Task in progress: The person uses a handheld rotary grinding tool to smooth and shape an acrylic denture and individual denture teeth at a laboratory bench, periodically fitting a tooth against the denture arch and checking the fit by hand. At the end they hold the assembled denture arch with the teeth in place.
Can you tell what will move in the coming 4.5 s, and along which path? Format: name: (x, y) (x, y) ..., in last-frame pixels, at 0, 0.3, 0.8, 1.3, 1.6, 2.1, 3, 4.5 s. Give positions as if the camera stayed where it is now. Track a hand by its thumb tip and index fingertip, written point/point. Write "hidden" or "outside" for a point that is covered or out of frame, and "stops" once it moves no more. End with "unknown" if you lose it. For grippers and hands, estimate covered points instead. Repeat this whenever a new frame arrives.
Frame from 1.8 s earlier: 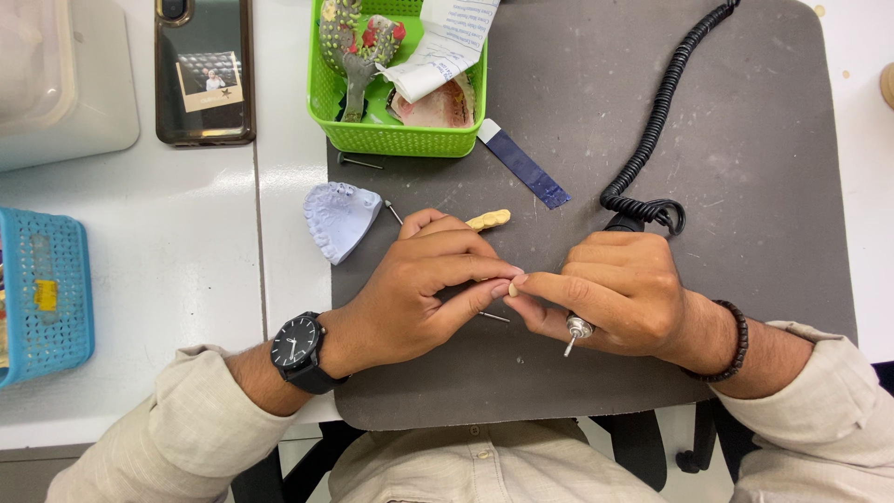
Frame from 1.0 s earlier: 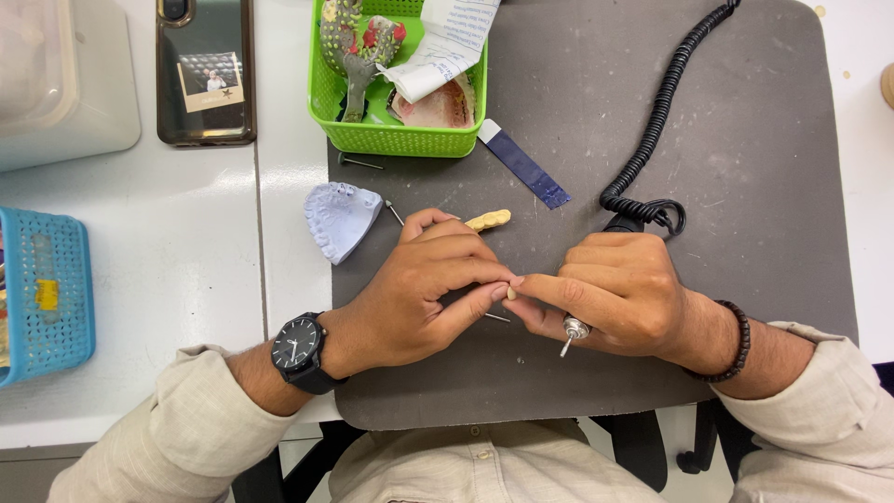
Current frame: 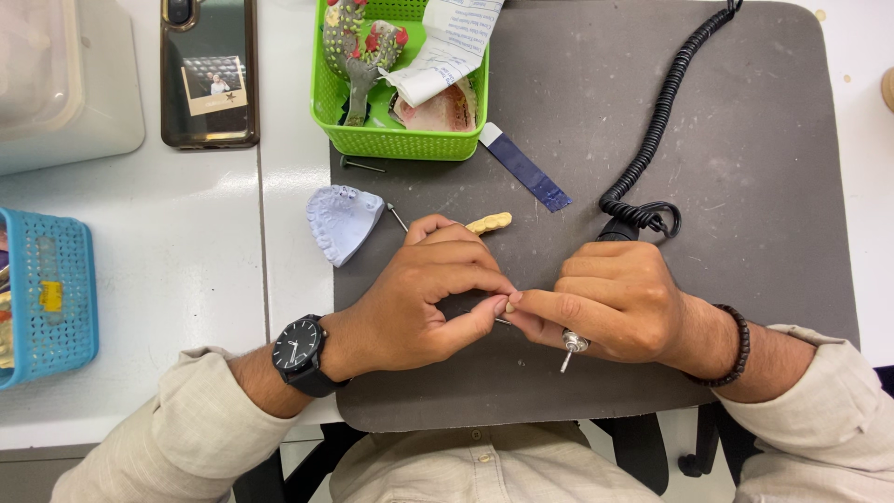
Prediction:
left hand: (500, 311)/(505, 300) (498, 313)/(502, 303) (499, 314)/(499, 304) (495, 309)/(494, 295) (497, 306)/(515, 287) (501, 310)/(513, 284) (505, 314)/(500, 288) (505, 315)/(497, 292)
right hand: (514, 308)/(520, 293) (513, 313)/(517, 296) (515, 312)/(520, 298) (518, 302)/(513, 284) (528, 298)/(513, 281) (542, 300)/(515, 282) (525, 292)/(514, 281) (523, 296)/(512, 283)

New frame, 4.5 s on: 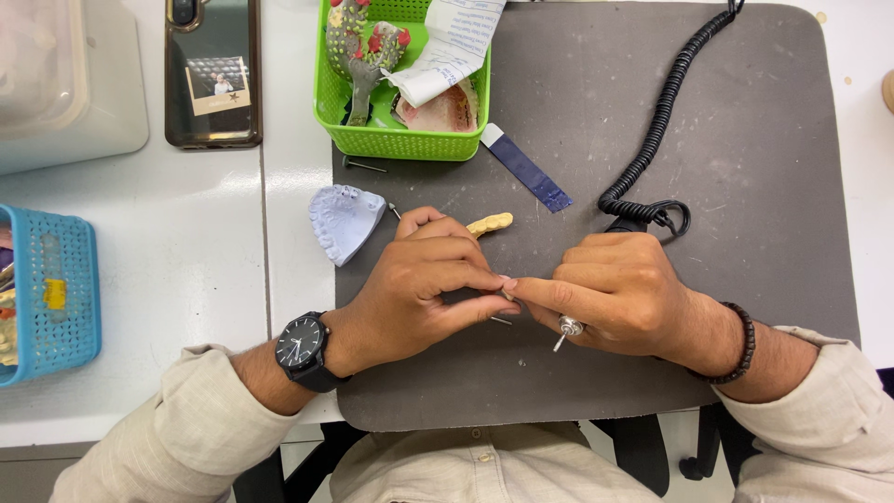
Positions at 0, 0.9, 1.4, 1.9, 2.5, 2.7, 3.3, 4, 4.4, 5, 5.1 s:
corded rotary grinding handpiece: (573, 323) (570, 321) (574, 323) (574, 322) (573, 322) (574, 322) (548, 292) (545, 299) stops
left hand: (505, 313)/(496, 290) (504, 314)/(494, 291) (506, 315)/(501, 291) (506, 314)/(502, 289) (506, 313)/(501, 288) (506, 311)/(504, 285) (506, 322)/(509, 298) (505, 330)/(508, 305) stops
right hand: (522, 294)/(512, 281) (520, 294)/(511, 281) (524, 294)/(516, 281) (522, 294)/(516, 281) (521, 295)/(515, 279) (524, 292)/(519, 278) (495, 333)/(568, 293) (496, 340)/(573, 307) stops

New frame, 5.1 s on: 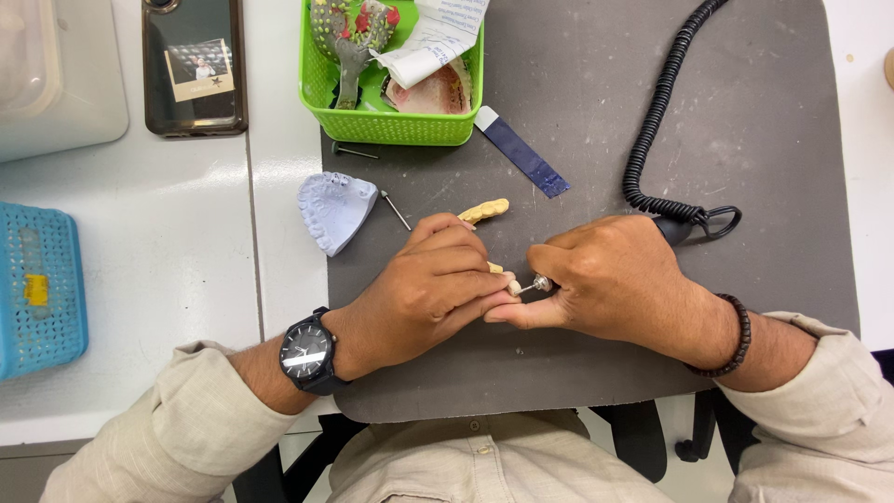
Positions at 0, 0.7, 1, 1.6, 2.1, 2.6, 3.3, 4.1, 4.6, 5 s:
corded rotary grinding handpiece: (545, 282) (543, 284) (542, 282) (544, 281) (546, 281) (550, 278) (547, 282) (547, 283) (549, 283) (580, 275)
small ivory denture tooth: (514, 286) (514, 291) (515, 293) (516, 293) (514, 290) (517, 291) (517, 291) (518, 294) (519, 290) (495, 233)
left hand: (505, 310)/(508, 285) (504, 312)/(507, 289) (505, 314)/(508, 291) (509, 314)/(510, 288) (508, 311)/(508, 287) (508, 313)/(513, 287) (510, 316)/(513, 290) (510, 316)/(513, 290) (513, 311)/(515, 285) (492, 253)/(494, 227)
right hand: (495, 323)/(570, 288) (495, 326)/(571, 290) (496, 326)/(570, 290) (497, 324)/(569, 288) (497, 325)/(573, 288) (499, 324)/(583, 284) (498, 327)/(578, 288) (499, 327)/(575, 290) (501, 322)/(579, 286) (518, 274)/(558, 262)

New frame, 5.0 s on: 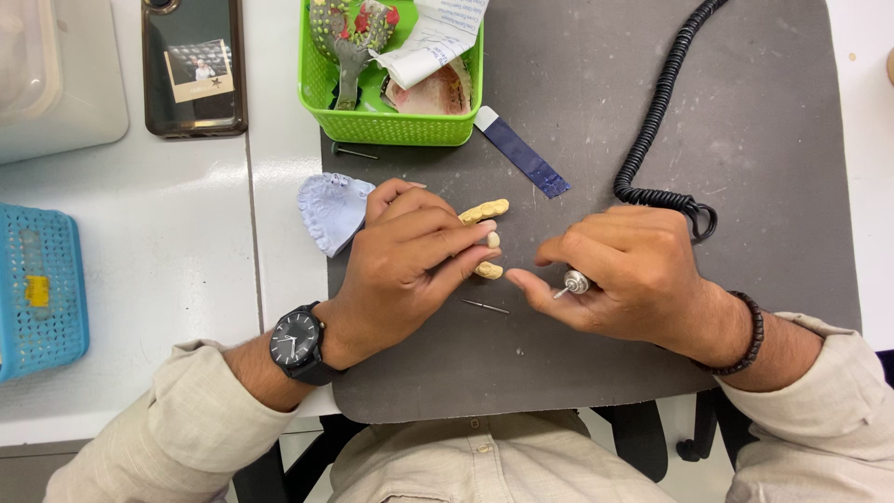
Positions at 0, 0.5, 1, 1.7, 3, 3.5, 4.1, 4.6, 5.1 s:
corded rotary grinding handpiece: (577, 281) (586, 274) (595, 266) (591, 324) (591, 312) (552, 278) (547, 284) stops
small ivory denture tooth: (493, 239) (517, 284) (509, 272) hidden (508, 272) (516, 291) stops
left hand: (490, 259)/(492, 233) (500, 299)/(520, 272) (501, 291)/(508, 264) (504, 299)/(521, 272) (505, 296)/(504, 270) (507, 309)/(511, 285) stops
right hand: (515, 280)/(556, 268) (518, 297)/(569, 267) (533, 267)/(563, 254) (538, 284)/(514, 268) (532, 280)/(528, 266) (497, 318)/(585, 280) (497, 325)/(578, 292) stops

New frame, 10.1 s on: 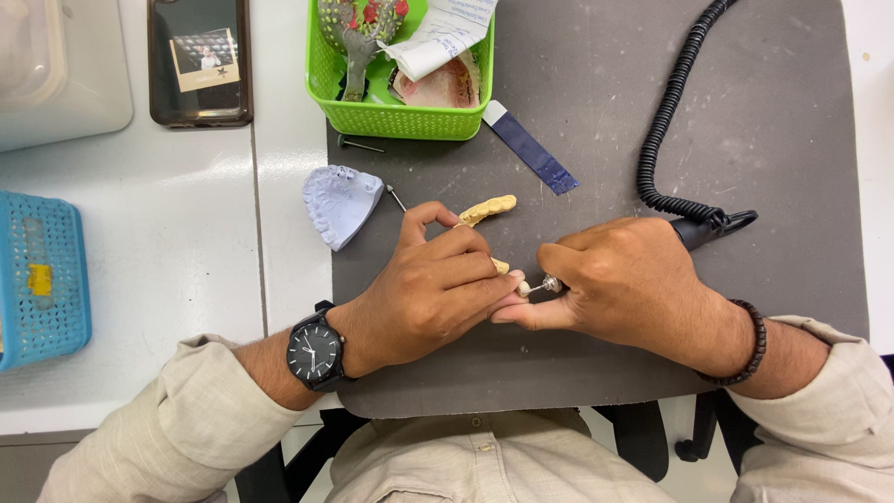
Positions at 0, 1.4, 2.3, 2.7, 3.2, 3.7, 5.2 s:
corded rotary grinding handpiece: (555, 282) (554, 282) (590, 286) (589, 286) (581, 289) (584, 293) (582, 304)
small ivory denture tooth: (524, 288) (523, 288) (512, 271) (515, 270) (513, 272) (514, 271) (511, 281)
left hand: (511, 304)/(519, 283) (514, 306)/(519, 284) (506, 286)/(515, 257) (508, 286)/(519, 257) (506, 288)/(520, 256) (506, 292)/(520, 261) (510, 299)/(503, 280)
right hand: (503, 327)/(584, 290) (505, 327)/(588, 289) (531, 276)/(536, 260) (532, 276)/(537, 259) (528, 275)/(532, 258) (525, 278)/(533, 259) (527, 283)/(532, 270)

